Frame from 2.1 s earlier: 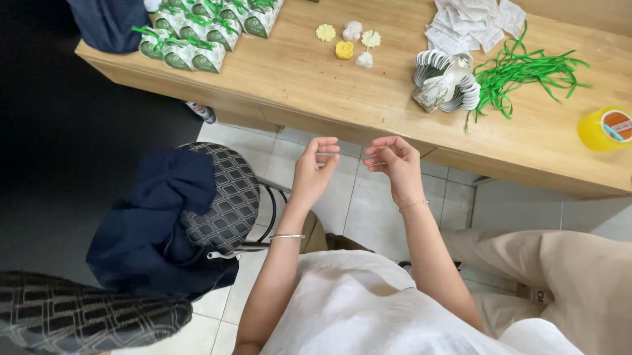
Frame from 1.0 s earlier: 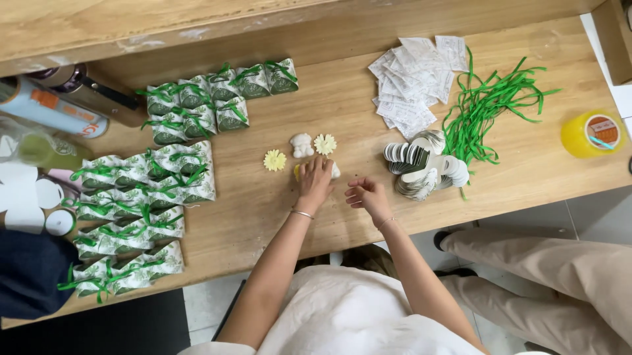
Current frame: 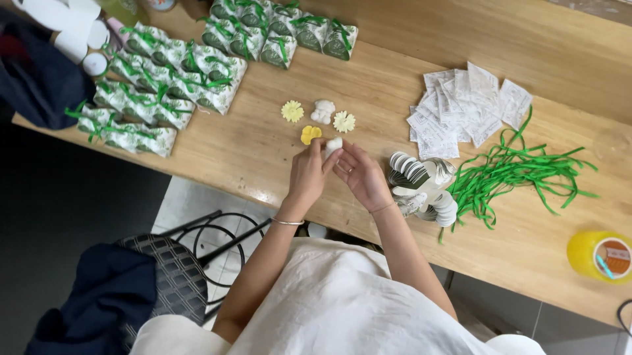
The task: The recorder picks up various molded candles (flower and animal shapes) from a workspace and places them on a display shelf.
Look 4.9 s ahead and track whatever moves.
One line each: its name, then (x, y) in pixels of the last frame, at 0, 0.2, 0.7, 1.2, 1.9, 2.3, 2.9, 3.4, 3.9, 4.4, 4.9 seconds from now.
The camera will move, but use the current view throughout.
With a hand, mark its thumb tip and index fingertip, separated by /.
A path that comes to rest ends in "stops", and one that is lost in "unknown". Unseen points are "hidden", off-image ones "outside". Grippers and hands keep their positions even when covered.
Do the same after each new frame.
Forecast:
white animal-shaped candle: (333, 147) (341, 153) (293, 210) outside outside outside outside outside outside outside outside
left hand: (341, 150)/(328, 143) (350, 156)/(328, 137) (328, 196)/(274, 169) outside outside outside outside outside outside outside outside
right hand: (357, 146)/(339, 142) (366, 138)/(339, 130) (330, 164)/(293, 164) (204, 319)/(170, 329) outside outside outside outside outside outside outside

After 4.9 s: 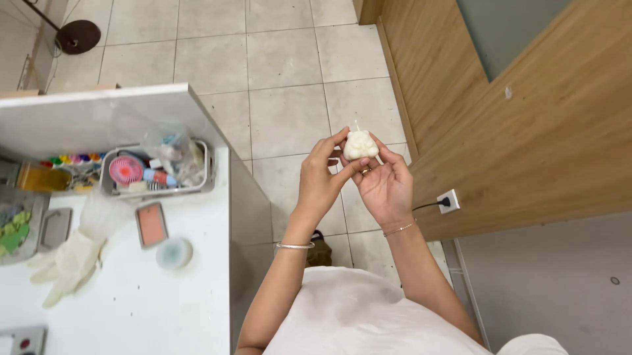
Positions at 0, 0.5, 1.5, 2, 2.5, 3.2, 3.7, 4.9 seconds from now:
white animal-shaped candle: (359, 146) (336, 14) outside outside outside outside outside outside
left hand: (365, 161)/(348, 127) (338, 27)/(328, 1) outside outside outside outside outside outside
right hand: (387, 148)/(366, 131) (360, 21)/(344, 15) outside outside outside outside outside outside

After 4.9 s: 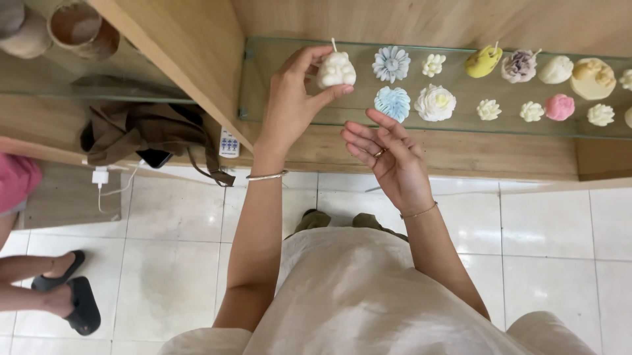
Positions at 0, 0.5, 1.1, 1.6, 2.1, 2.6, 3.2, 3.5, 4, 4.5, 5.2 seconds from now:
white animal-shaped candle: (336, 71) (343, 59) (347, 58) (347, 58) hidden hidden hidden hidden hidden hidden hidden
left hand: (351, 88)/(330, 51) (355, 74)/(340, 44) (356, 77)/(339, 32) (460, 167)/(467, 151) outside outside outside outside outside outside outside
right hand: (384, 129)/(369, 112) (384, 141)/(370, 126) (382, 155)/(370, 144) (484, 194)/(475, 180) outside outside outside outside outside outside outside

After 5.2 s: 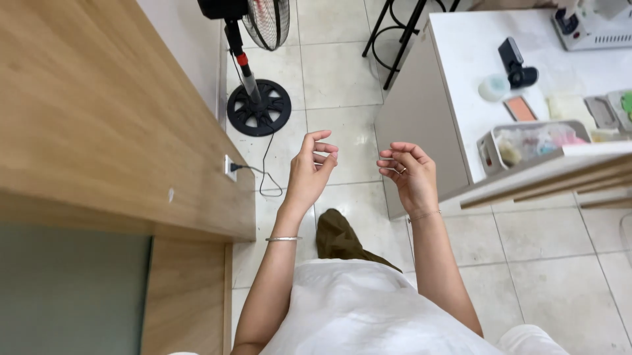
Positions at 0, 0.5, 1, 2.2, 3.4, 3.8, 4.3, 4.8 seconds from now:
left hand: (334, 155)/(328, 133) (345, 18)/(339, 4) outside outside outside outside outside outside
right hand: (398, 152)/(393, 146) (397, 15)/(392, 11) outside outside outside outside outside outside

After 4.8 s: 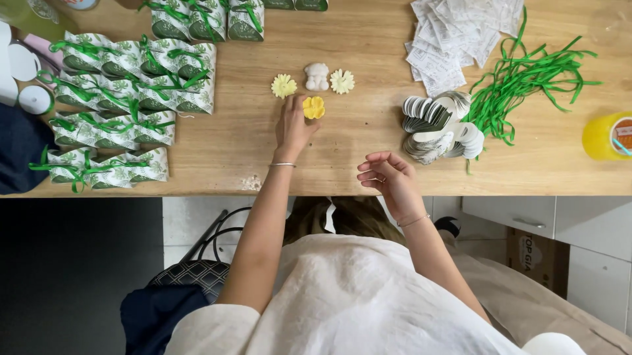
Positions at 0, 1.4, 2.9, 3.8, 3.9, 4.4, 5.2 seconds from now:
yellow flower-shaped candle: (313, 107) (368, 131) outside outside outside outside outside
left hand: (319, 124)/(306, 96) (384, 139)/(334, 112) outside outside outside outside outside
right hand: (376, 162)/(370, 160) (382, 104)/(341, 109) outside outside outside outside outside

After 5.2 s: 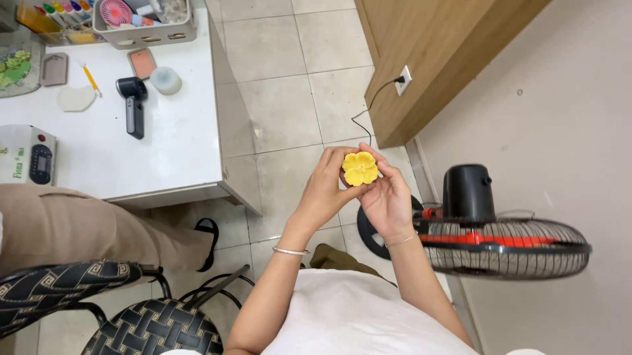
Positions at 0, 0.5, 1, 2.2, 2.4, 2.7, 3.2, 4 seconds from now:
yellow flower-shaped candle: (359, 169) (336, 62) outside outside outside outside outside outside
left hand: (368, 186)/(357, 152) (346, 79)/(329, 45) outside outside outside outside outside outside
right hand: (384, 163)/(362, 145) (356, 59)/(335, 53) outside outside outside outside outside outside

